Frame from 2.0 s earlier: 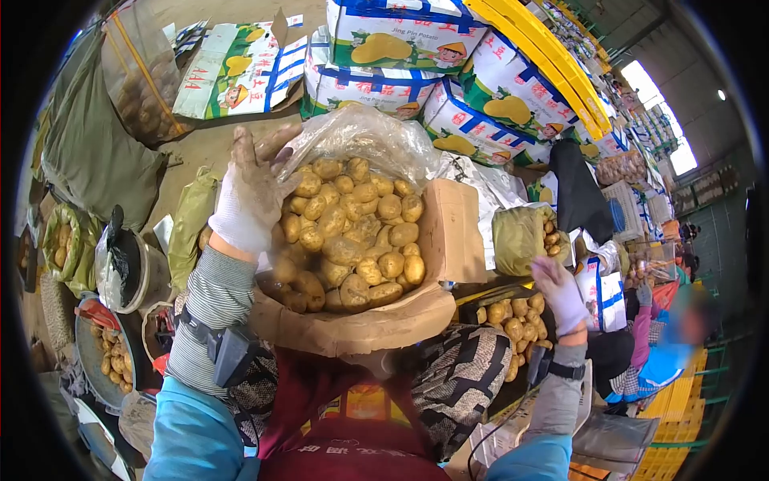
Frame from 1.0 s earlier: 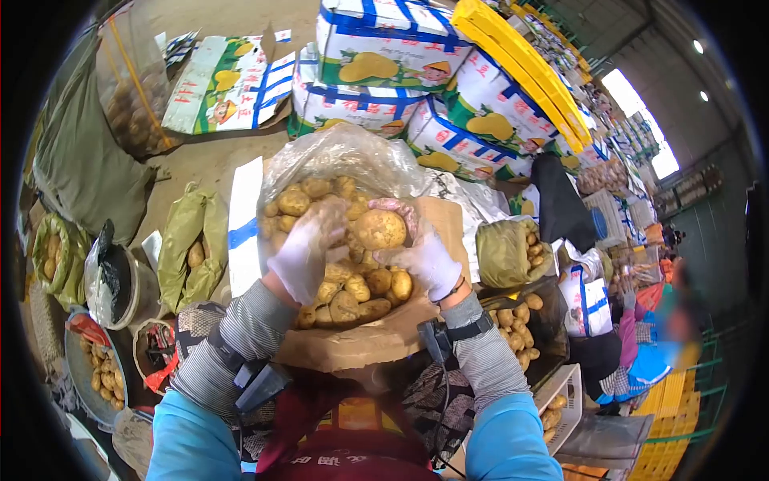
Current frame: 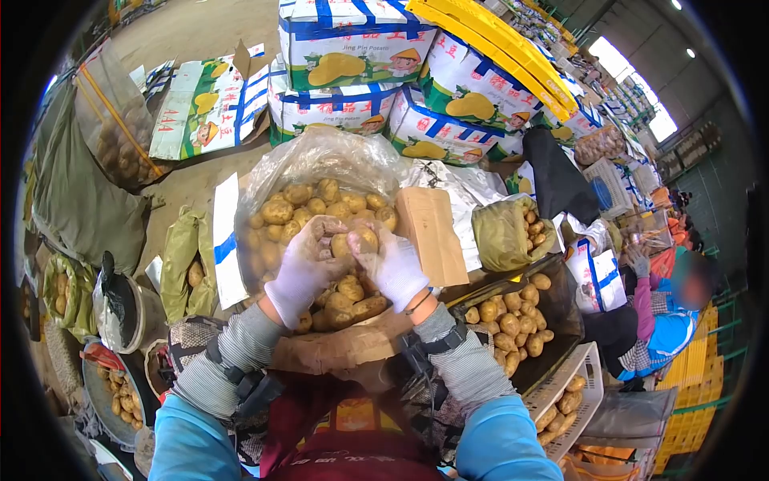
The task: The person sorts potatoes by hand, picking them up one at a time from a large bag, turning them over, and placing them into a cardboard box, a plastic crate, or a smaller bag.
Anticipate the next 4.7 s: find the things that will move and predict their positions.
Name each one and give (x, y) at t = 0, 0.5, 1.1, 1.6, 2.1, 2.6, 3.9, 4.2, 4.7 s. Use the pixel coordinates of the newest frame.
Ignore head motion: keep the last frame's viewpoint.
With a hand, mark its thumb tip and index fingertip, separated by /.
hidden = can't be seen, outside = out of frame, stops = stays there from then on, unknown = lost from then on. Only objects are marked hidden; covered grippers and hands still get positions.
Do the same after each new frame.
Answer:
round yellow potato: (353, 243) (339, 236) (358, 237) hidden hidden hidden hidden hidden hidden
left hand: (351, 263)/(344, 229) (312, 222)/(343, 229) (305, 226)/(320, 229) (285, 223)/(296, 216) (209, 187)/(231, 179) (198, 191)/(214, 179) (229, 198)/(226, 183) (193, 184)/(219, 178) (226, 210)/(212, 183)
right hand: (357, 237)/(367, 228) (350, 237)/(354, 215) (343, 261)/(369, 213) (536, 323)/(538, 320) (331, 261)/(323, 239) (284, 307)/(277, 301) (275, 315)/(273, 304) (283, 320)/(276, 319) (286, 323)/(268, 316)

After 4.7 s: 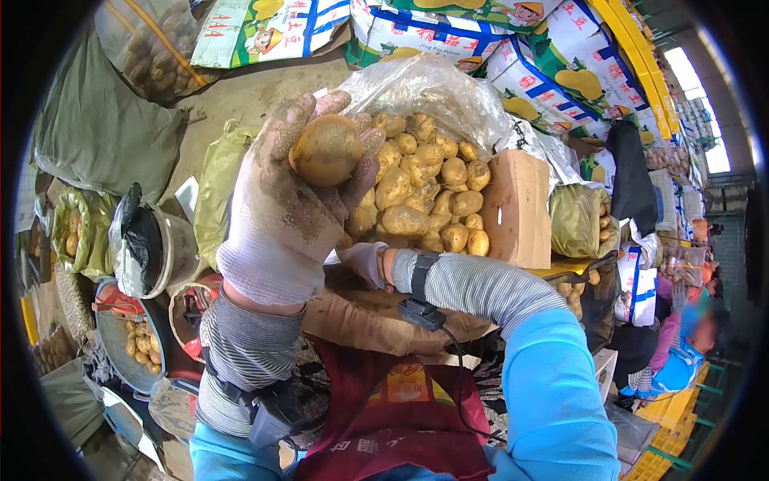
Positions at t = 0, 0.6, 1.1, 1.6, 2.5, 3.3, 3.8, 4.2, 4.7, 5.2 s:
round brownish potato: (326, 150) (329, 147) (369, 158) (479, 230) outside hidden hidden hidden hidden hidden
small muddy potato: hidden hidden (415, 208) (491, 231) outside hidden hidden hidden hidden hidden
large oblong potato: hidden hidden hidden hidden hidden hidden hidden hidden (487, 256) (474, 197)
left hand: (355, 157)/(330, 105) (368, 161)/(324, 99) (383, 145)/(377, 120) (478, 198)/(491, 200) (465, 186)/(474, 196) (363, 132)/(411, 144) (282, 92)/(346, 96) (319, 101)/(378, 108) (508, 287)/(506, 205) (479, 237)/(472, 178)
right hand: (357, 281)/(334, 269) (348, 273)/(342, 267) (441, 215)/(429, 203) (486, 239)/(476, 205) outside (655, 346)/(652, 320) (396, 186)/(412, 179) (402, 241)/(393, 203) (487, 230)/(508, 194) (503, 199)/(496, 189)

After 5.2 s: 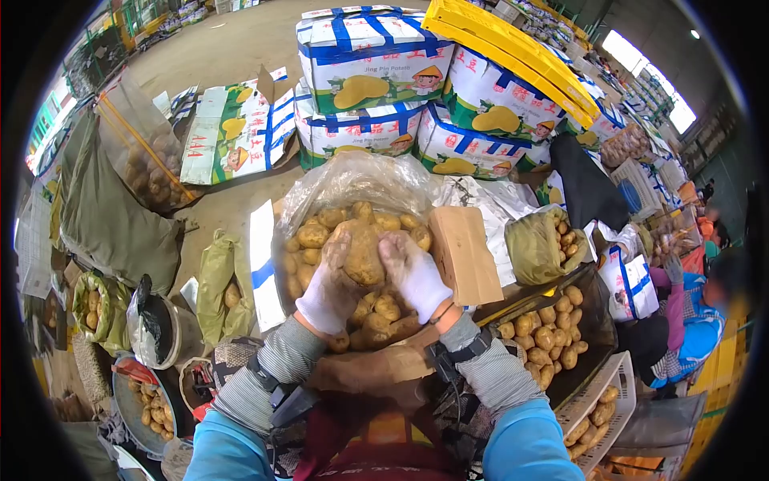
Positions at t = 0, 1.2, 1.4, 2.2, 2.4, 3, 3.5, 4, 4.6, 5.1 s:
large oblong potato: (363, 253) (372, 254) (363, 264) (369, 289) (367, 289) (356, 272) (358, 275) (364, 270) (350, 255) (371, 256)
left hand: (373, 280)/(361, 240) (342, 249)/(361, 254) (377, 266)/(351, 241) (365, 314)/(361, 261) (368, 320)/(360, 265) (349, 278)/(357, 253) (362, 294)/(361, 256) (345, 281)/(345, 244) (325, 247)/(352, 241) (334, 247)/(363, 246)
right hand: (381, 248)/(383, 242) (363, 283)/(379, 240) (368, 295)/(384, 252) (370, 313)/(372, 262) (368, 289)/(377, 259) (371, 268)/(367, 249) (374, 278)/(371, 251) (400, 268)/(397, 231) (411, 256)/(415, 245) (382, 269)/(393, 218)

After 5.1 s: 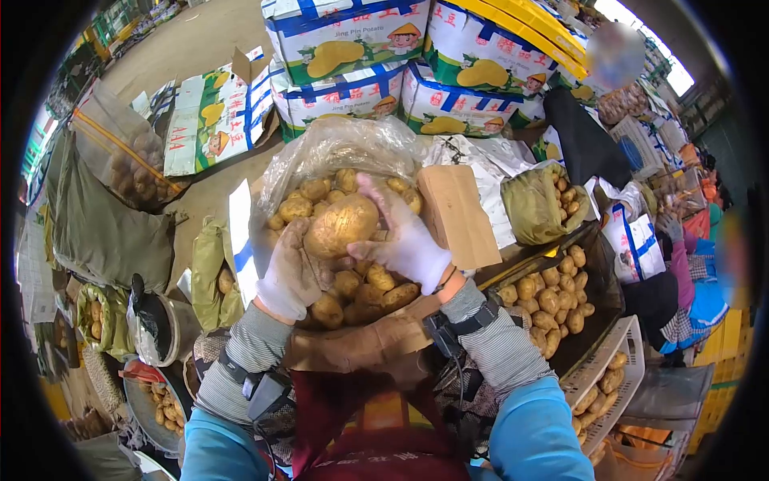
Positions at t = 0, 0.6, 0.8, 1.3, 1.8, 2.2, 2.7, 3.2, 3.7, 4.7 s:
large oblong potato: (341, 225) (525, 215) (568, 286) hidden hidden hidden hidden hidden hidden hidden
oval yellow potato: hidden hidden hidden hidden (316, 183) (352, 230) (379, 240) (374, 235) (369, 234) (356, 245)
left hand: (302, 220)/(335, 214) (314, 208)/(354, 212) (288, 203)/(330, 203) (194, 199)/(233, 190) (209, 193)/(236, 186) (328, 228)/(338, 213) (362, 245)/(367, 228) (362, 262)/(367, 221) (355, 247)/(356, 218) (351, 257)/(364, 238)
right hand: (351, 238)/(360, 180) (553, 204)/(540, 188) (589, 276)/(586, 268) (371, 190)/(372, 169) (313, 196)/(313, 175) (357, 254)/(342, 209) (374, 265)/(376, 215) (378, 241)/(387, 192) (369, 264)/(371, 209) (367, 268)/(352, 233)

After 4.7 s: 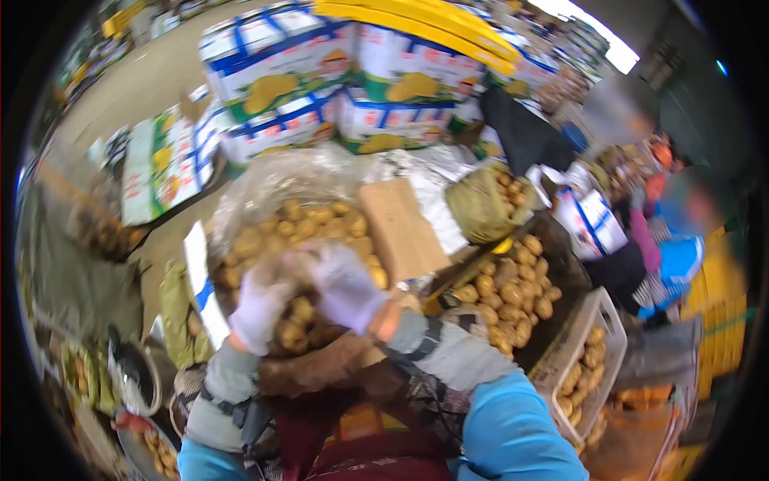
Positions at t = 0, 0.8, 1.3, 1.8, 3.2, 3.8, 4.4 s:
round golden potato: hidden hidden hidden (266, 240) (264, 245) (203, 225) (145, 241)
left hand: (293, 279)/(303, 261) (193, 241)/(206, 229) (157, 245)/(168, 232) (192, 247)/(202, 233) (239, 253)/(254, 239) (184, 242)/(202, 221) (132, 262)/(148, 238)
right hand: (311, 288)/(291, 258) (494, 228)/(500, 214) (251, 266)/(267, 245) (260, 258)/(268, 220) (324, 265)/(328, 250) (313, 264)/(310, 240) (256, 264)/(261, 252)

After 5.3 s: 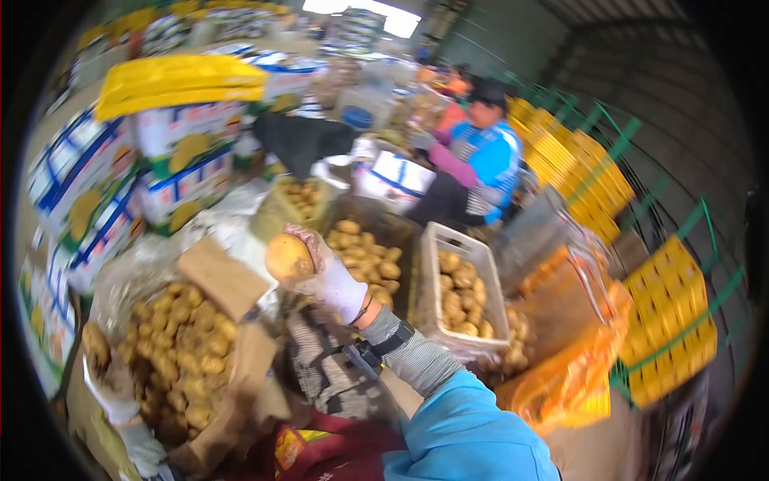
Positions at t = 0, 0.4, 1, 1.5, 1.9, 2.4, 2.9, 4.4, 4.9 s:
round golden potato: (288, 257) (618, 318) hidden hidden hidden hidden hidden hidden hidden
oblong yellow potato: (96, 345) (108, 349) (128, 354) (106, 367) (126, 345) (121, 356) (128, 351) hidden hidden
left hand: (88, 355)/(94, 334) (135, 371)/(122, 349) (120, 369)/(123, 353) (101, 371)/(101, 358) (116, 358)/(117, 346) (103, 377)/(106, 365) (121, 360)/(121, 349) unknown
right hand: (288, 287)/(289, 230) (618, 320)/(627, 320) (526, 246)/(522, 229) (123, 376)/(111, 366) (167, 371)/(151, 357) (163, 360)/(152, 350) (156, 361)/(147, 355) unknown

